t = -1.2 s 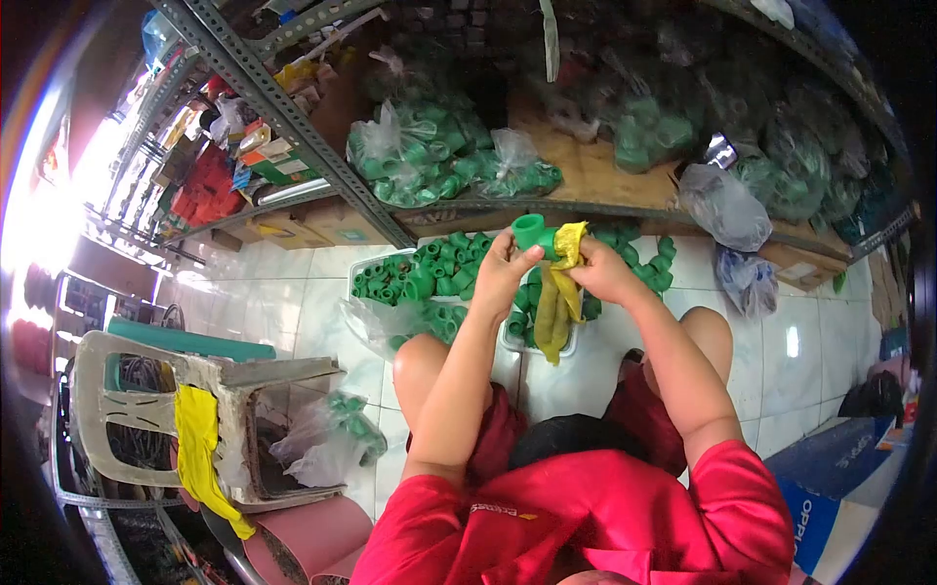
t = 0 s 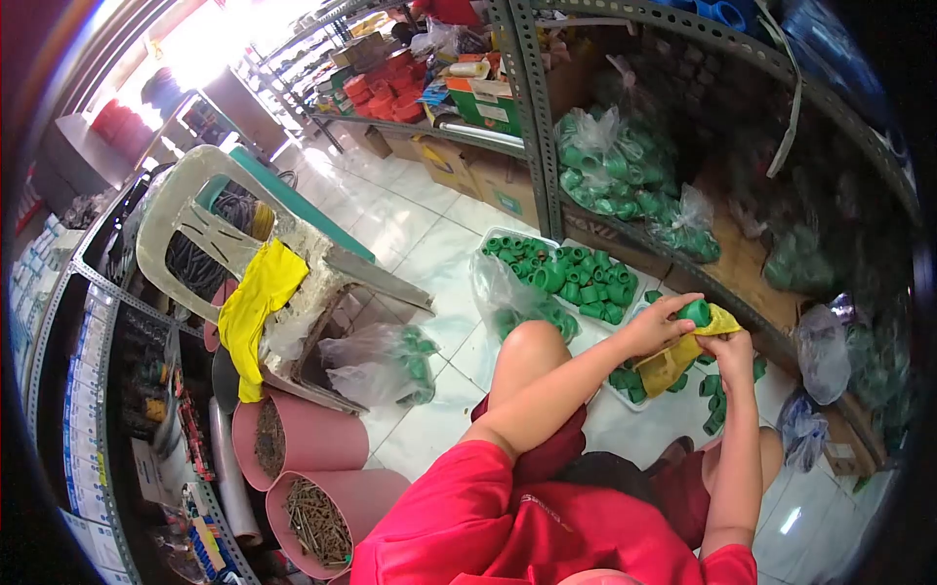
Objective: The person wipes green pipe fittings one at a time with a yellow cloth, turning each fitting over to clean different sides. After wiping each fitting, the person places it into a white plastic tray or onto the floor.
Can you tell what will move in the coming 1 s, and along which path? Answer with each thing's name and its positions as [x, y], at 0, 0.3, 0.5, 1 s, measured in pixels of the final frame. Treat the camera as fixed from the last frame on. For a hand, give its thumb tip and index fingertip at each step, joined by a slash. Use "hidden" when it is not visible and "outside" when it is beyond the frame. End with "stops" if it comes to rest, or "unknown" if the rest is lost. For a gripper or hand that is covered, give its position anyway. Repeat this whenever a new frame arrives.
green pipe fitting: [694, 313] [677, 298] [639, 287] [648, 300]
yellow cloth: [676, 352] [698, 352] [758, 356] [783, 355]
left hand: [689, 328]/[698, 294] [672, 298]/[660, 276] [645, 282]/[628, 275] [655, 307]/[636, 283]
right hand: [703, 332]/[703, 322] [752, 312]/[744, 308] [827, 332]/[811, 310] [837, 333]/[824, 313]

